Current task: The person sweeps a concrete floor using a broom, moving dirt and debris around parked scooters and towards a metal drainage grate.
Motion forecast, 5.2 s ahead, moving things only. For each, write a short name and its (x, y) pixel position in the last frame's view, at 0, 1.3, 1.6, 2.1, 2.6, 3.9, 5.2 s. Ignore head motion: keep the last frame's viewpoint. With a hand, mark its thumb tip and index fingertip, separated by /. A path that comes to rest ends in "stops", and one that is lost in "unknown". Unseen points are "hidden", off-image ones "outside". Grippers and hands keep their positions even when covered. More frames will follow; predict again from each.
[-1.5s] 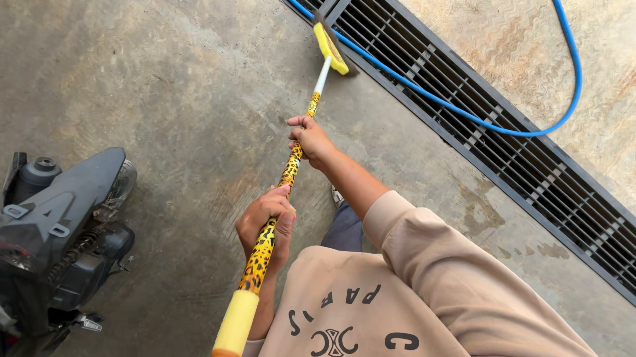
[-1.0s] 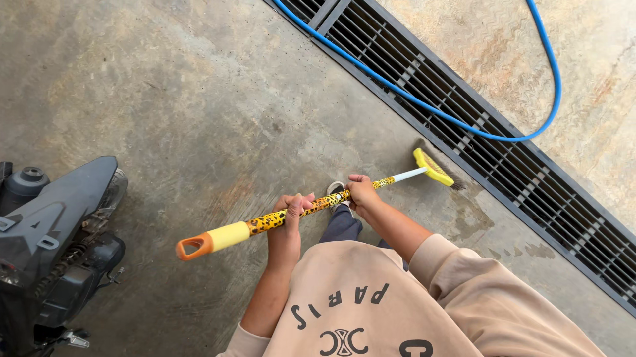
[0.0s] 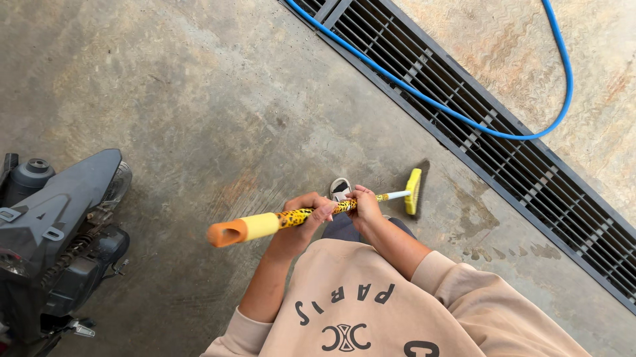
yellow broom with leopard-print handle: (345, 205) (274, 114) (236, 67) (289, 52) (243, 17) (266, 8) (362, 170)
left hand: (318, 205)/(319, 218) (265, 127)/(261, 136) (202, 101)/(213, 126) outside/(262, 16) outside/(197, 19) outside/(281, 4) (364, 170)/(360, 177)
right hand: (347, 190)/(352, 183) (277, 102)/(274, 99) (245, 68)/(243, 62) (298, 67)/(295, 63) (252, 43)/(250, 41) (261, 12)/(257, 7) (346, 145)/(351, 144)

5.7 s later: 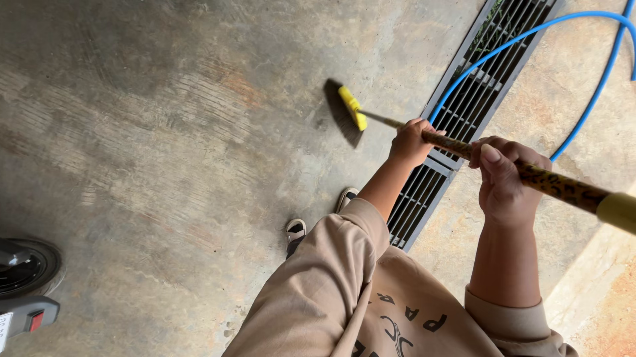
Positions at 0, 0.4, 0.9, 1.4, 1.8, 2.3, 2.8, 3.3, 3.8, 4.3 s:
yellow broom with leopard-print handle: (442, 142) (452, 148) (406, 120) (419, 51) (277, 62) outside outside outside outside outside
left hand: (444, 134)/(432, 141) (449, 169)/(431, 143) (397, 128)/(375, 119) (417, 69)/(405, 67) (287, 87)/(268, 80) outside outside outside outside outside
right hand: (500, 150)/(511, 185) outside/(616, 179) (462, 97)/(475, 119) outside/(557, 53) (316, 8)/(317, 19) outside outside outside outside outside

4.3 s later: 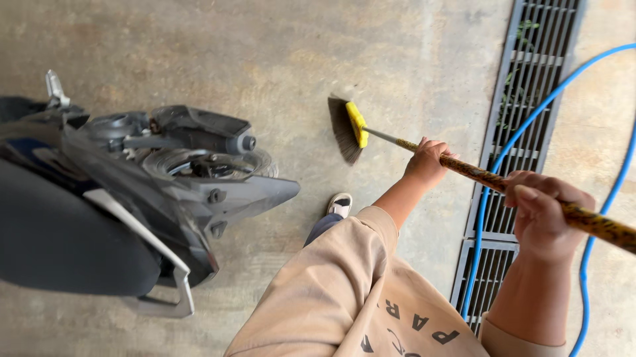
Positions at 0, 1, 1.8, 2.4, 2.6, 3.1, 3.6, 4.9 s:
yellow broom with leopard-print handle: (455, 165) (560, 234) (561, 242) (558, 313) (522, 285) (595, 335) (499, 250) (528, 152)
left hand: (457, 159)/(446, 164) (544, 216)/(521, 212) (539, 222)/(524, 218) (513, 315)/(511, 305) (481, 278)/(482, 274) (552, 317)/(549, 303) (526, 278)/(527, 276) (629, 127)/(606, 139)
right hand: (533, 192)/(539, 222) outside outside outside outside outside (499, 266)/(490, 253) (485, 150)/(486, 152)

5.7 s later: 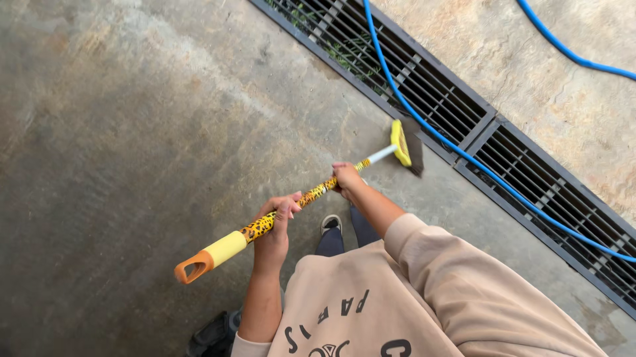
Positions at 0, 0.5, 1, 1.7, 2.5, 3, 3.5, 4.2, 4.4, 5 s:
yellow broom with leopard-print handle: (325, 186) (288, 194) (295, 165) (286, 176) (264, 226) (303, 223) (275, 115) (237, 235) (210, 213) (138, 202)
left hand: (285, 203)/(293, 214) (196, 263)/(211, 272) (292, 211)/(288, 218) (258, 210)/(261, 212) (255, 286)/(229, 267) (313, 218)/(306, 221) (286, 106)/(282, 109) (250, 231)/(247, 232) (227, 207)/(224, 207) (162, 190)/(157, 186)
right hand: (334, 172)/(334, 165) (298, 173)/(302, 163) (294, 143)/(290, 133) (294, 150)/(291, 140) (260, 233)/(260, 213) (290, 211)/(290, 208) (277, 112)/(269, 110) (212, 219)/(218, 223) (174, 199)/(184, 206) (61, 170)/(99, 185)

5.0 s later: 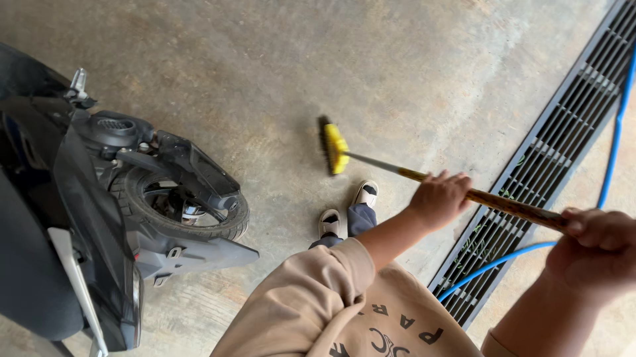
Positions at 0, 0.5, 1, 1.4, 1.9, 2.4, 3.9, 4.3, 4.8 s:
yellow broom with leopard-print handle: (477, 196) (384, 133) (516, 76) (304, 80) (368, 3) outside outside outside outside
left hand: (467, 198)/(460, 184) (369, 142)/(361, 133) (507, 89)/(496, 80) (300, 97)/(296, 93) (368, 30)/(360, 29) (325, 22)/(319, 8) outside outside outside
right hand: (627, 233)/(581, 240) (439, 120)/(435, 128) outside/(629, 74) (360, 44)/(353, 53) outside outside outside outside outside

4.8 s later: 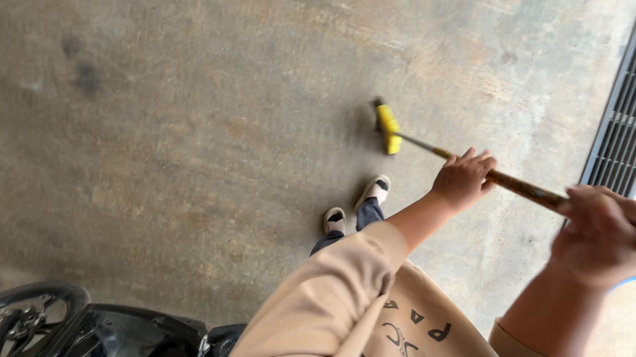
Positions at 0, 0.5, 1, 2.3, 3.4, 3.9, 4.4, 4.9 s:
yellow broom with leopard-print handle: (499, 178) (338, 141) (516, 80) outside outside outside outside outside
left hand: (494, 174)/(484, 168) (326, 149)/(308, 140) (498, 98)/(474, 89) (471, 16)/outside outside outside outside outside
right hand: (603, 207)/(571, 215) (383, 128)/(376, 135) (587, 58)/(575, 70) outside outside outside outside outside

